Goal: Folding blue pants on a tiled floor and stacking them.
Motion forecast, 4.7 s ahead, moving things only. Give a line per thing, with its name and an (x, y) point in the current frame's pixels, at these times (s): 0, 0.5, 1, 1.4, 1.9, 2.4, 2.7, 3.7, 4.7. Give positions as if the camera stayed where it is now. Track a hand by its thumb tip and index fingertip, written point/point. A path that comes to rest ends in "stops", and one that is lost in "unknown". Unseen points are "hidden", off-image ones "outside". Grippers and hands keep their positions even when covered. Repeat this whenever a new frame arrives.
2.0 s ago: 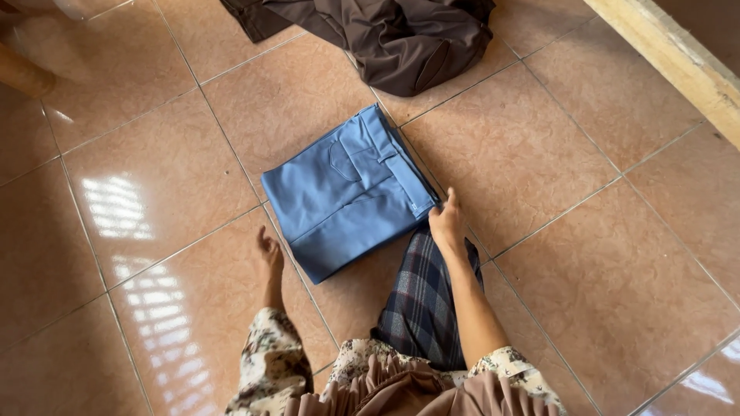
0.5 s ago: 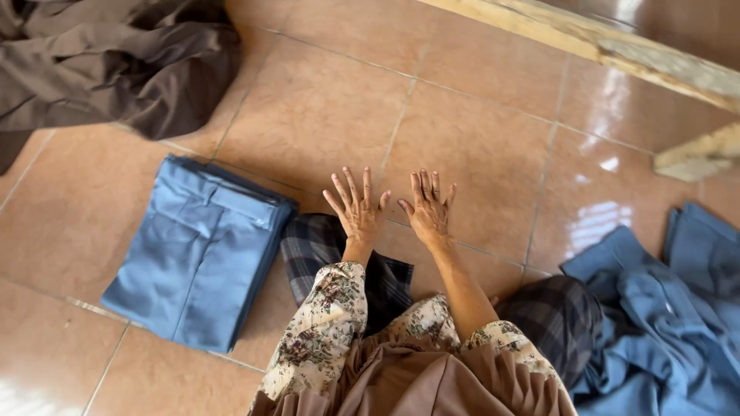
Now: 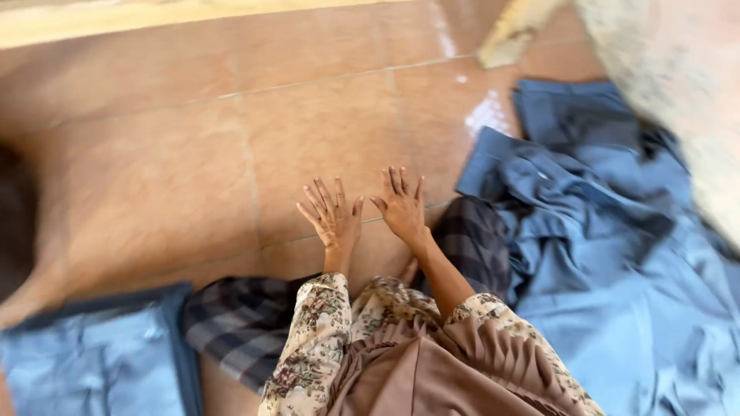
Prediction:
blue pants: (590, 277) (590, 277) (618, 287) (594, 277) (588, 262) (576, 257) (540, 244) (477, 174) (397, 183)
left hand: (363, 200)/(336, 178) (523, 213)/(519, 180) (569, 201)/(570, 183) (557, 184)/(539, 162) (533, 152)/(523, 149) (420, 118)/(416, 118) (387, 141)/(381, 144) (328, 103)/(329, 118) (232, 119)/(231, 134)
right hand: (371, 199)/(385, 170) (532, 209)/(564, 193) (658, 232)/(701, 241) (654, 233)/(676, 230) (653, 208)/(651, 209) (455, 129)/(461, 112) (409, 161)/(406, 141) (538, 173)/(534, 180) (448, 184)/(452, 180)

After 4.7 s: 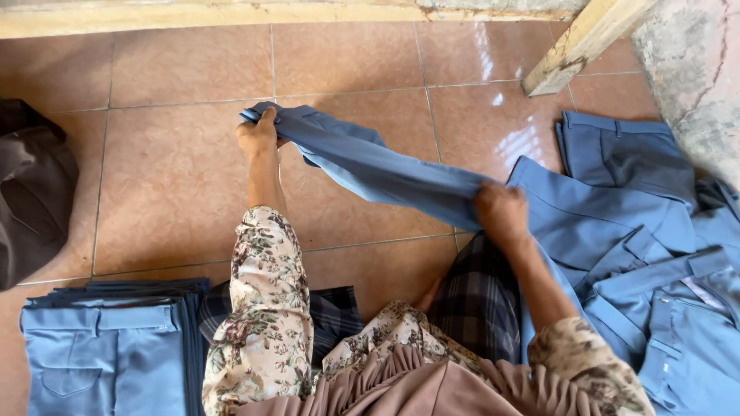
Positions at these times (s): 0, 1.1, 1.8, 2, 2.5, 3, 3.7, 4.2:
blue pants: (422, 187) (387, 198) (390, 177) (405, 128) (425, 109) (339, 188) (322, 184) (272, 198)
left hand: (270, 103)/(266, 118) (217, 152)/(221, 162) (224, 129)/(230, 139) (235, 91)/(239, 100) (245, 86)/(245, 97) (161, 243)/(138, 265) (292, 200)/(299, 215) (203, 234)/(211, 246)
right hand: (473, 195)/(478, 191) (431, 232)/(423, 231) (461, 163)/(457, 167) (474, 145)/(483, 148) (500, 93)/(500, 87) (356, 225)/(353, 222) (353, 219)/(347, 218) (380, 231)/(373, 231)

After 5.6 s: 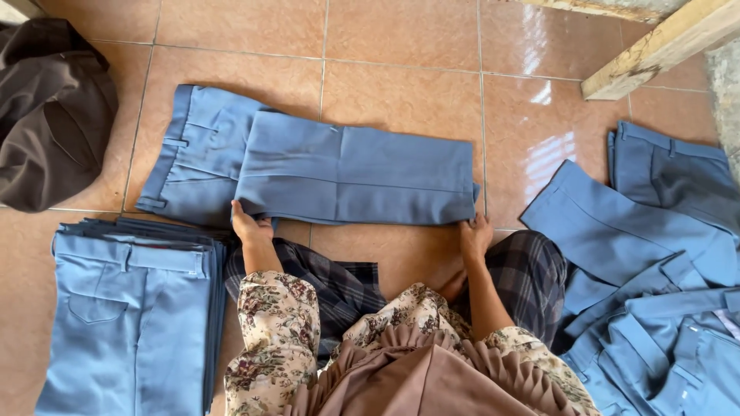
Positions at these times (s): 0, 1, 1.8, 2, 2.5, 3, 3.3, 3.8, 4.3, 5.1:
blue pants: (312, 168) (323, 173) (325, 173) (326, 169) (326, 166) (330, 169) (332, 171) (331, 172) (334, 176) (318, 182)
left hand: (229, 199)/(241, 210) (232, 199)/(241, 219) (237, 194)/(242, 214) (239, 194)/(245, 213) (254, 189)/(252, 210) (252, 193)/(254, 212) (248, 194)/(253, 214) (245, 191)/(252, 211) (248, 193)/(253, 212) (347, 230)/(347, 217)
right hand: (461, 218)/(473, 210) (463, 215)/(483, 211) (483, 202)/(497, 185) (455, 199)/(464, 185) (383, 166)/(402, 136) (459, 205)/(477, 198) (486, 202)/(495, 214) (493, 211)/(496, 216) (489, 218)/(497, 216) (481, 184)/(497, 184)

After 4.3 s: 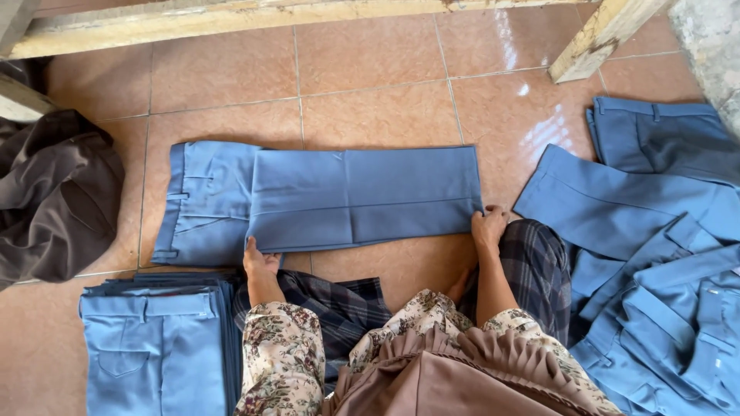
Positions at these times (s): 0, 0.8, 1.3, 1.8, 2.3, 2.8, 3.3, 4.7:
blue pants: (321, 200) (308, 208) (324, 204) (363, 208) (337, 213) (323, 217) (336, 213) (363, 210)
left hand: (245, 231)/(254, 248) (345, 249)/(342, 236) (367, 246)/(363, 246) (432, 260)/(427, 252) (411, 219)/(414, 215) (344, 236)/(333, 224) (361, 242)/(354, 222) (329, 248)/(300, 246)
right hand: (479, 212)/(487, 208) (462, 181)/(480, 178) (494, 179)/(498, 176) (558, 166)/(548, 162) (418, 175)/(431, 160) (444, 207)/(452, 195) (477, 199)/(482, 190) (380, 278)/(384, 236)

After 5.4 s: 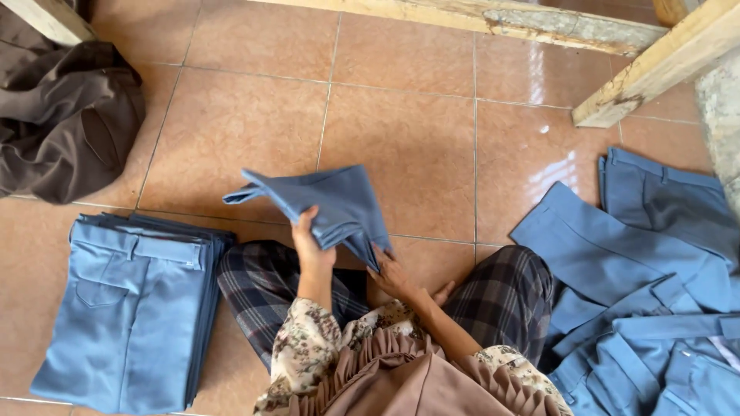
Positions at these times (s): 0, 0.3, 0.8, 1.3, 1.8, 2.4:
blue pants: (330, 208) (384, 179) (395, 193) (383, 209) (332, 198) (131, 331)
left hand: (319, 205)/(304, 198) (400, 197)/(390, 182) (375, 241)/(369, 249) (364, 256)/(354, 257) (268, 241)/(263, 221) (138, 413)/outside
right hand: (368, 270)/(368, 251) (380, 248)/(389, 246) (392, 241)/(392, 240) (438, 208)/(443, 220) (386, 155)/(386, 145) (202, 284)/(218, 252)

